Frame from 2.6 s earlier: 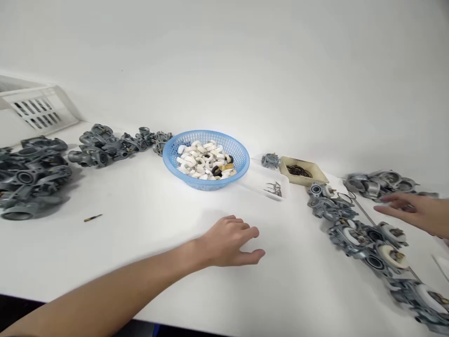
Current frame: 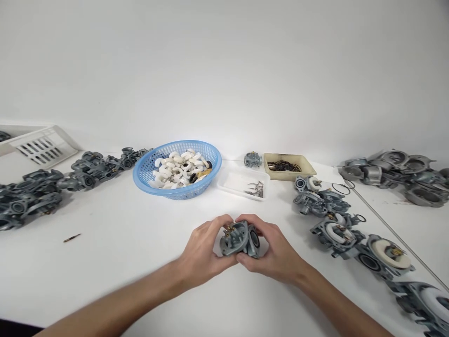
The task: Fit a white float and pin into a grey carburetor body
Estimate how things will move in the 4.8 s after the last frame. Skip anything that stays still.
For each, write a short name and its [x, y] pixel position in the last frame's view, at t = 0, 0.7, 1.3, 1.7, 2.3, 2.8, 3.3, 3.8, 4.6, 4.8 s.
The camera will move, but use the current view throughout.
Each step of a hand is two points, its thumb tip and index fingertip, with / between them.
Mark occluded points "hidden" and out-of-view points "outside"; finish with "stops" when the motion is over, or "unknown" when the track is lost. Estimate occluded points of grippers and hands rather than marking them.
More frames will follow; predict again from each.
grey carburetor body: [240, 240] [236, 243] [242, 246] [243, 243] [260, 251] [260, 251] [260, 251] [258, 246] [239, 250] [241, 251]
white horseshoe float: hidden hidden hidden hidden hidden hidden [195, 170] [271, 215] [271, 223] [259, 237]
left hand: [236, 251]/[235, 223] [230, 254]/[234, 227] [234, 264]/[233, 218] [241, 266]/[239, 227] [238, 253]/[237, 241] [238, 257]/[239, 239] [236, 253]/[238, 231] [268, 265]/[267, 224] [246, 275]/[241, 239] [246, 276]/[237, 240]
right hand: [242, 257]/[234, 226] [237, 265]/[232, 226] [255, 239]/[244, 215] [248, 222]/[241, 219] [192, 176]/[194, 177] [182, 173]/[183, 167] [199, 172]/[200, 174] [277, 214]/[276, 206] [272, 230]/[270, 219] [262, 248]/[257, 226]

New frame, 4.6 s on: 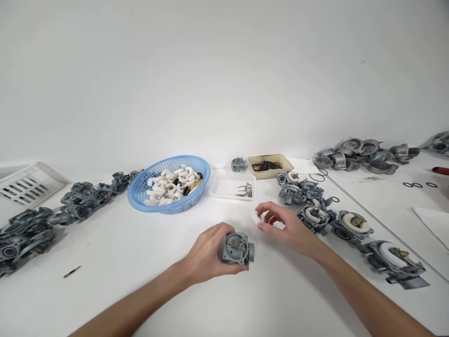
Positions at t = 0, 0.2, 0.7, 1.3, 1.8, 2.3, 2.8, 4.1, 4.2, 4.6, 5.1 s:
white horseshoe float: [258, 218] [248, 232] [232, 245] stops
small metal pin: hidden hidden hidden hidden hidden hidden [241, 184] [241, 235] [241, 235] stops
left hand: [244, 269]/[236, 239] [245, 270]/[233, 240] [245, 272]/[234, 239] [231, 259]/[235, 236] [234, 261]/[236, 239] [236, 262]/[236, 239] [235, 260]/[235, 238] [234, 258]/[235, 236] stops
right hand: [259, 224]/[257, 216] [252, 241]/[246, 223] [229, 253]/[233, 240] [241, 216]/[244, 226] [242, 194]/[244, 190] unknown

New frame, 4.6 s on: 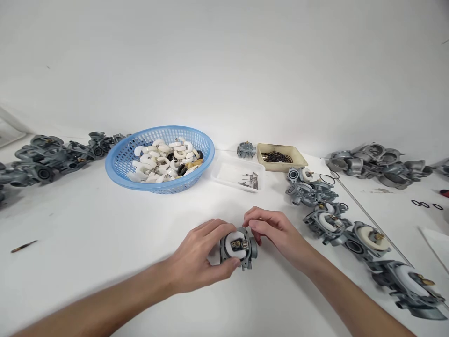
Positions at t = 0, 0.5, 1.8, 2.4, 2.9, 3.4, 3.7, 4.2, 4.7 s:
right hand: [249, 221]/[245, 230] [250, 219]/[245, 229] [249, 225]/[246, 227] [243, 261]/[241, 232] unknown

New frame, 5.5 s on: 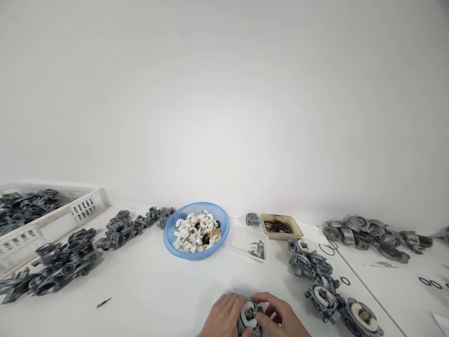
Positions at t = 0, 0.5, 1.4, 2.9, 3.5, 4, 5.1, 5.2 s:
grey carburetor body: [251, 318] [251, 314] [245, 296] [245, 296] [244, 290] [244, 291] [245, 299] [244, 300]
white horseshoe float: [249, 314] [249, 310] [245, 293] [245, 293] [243, 286] [243, 288] [244, 296] [244, 296]
left hand: [252, 325]/[248, 302] [254, 323]/[248, 302] [244, 303]/[245, 285] [245, 309]/[245, 283] [244, 299]/[243, 277] [243, 303]/[243, 279] [246, 319]/[246, 283] [247, 321]/[246, 283]
right hand: [255, 307]/[249, 297] [255, 302]/[250, 298] [252, 295]/[249, 284] [253, 297]/[250, 285] [251, 295]/[249, 280] [251, 292]/[249, 283] [252, 301]/[252, 291] [252, 301]/[252, 291]

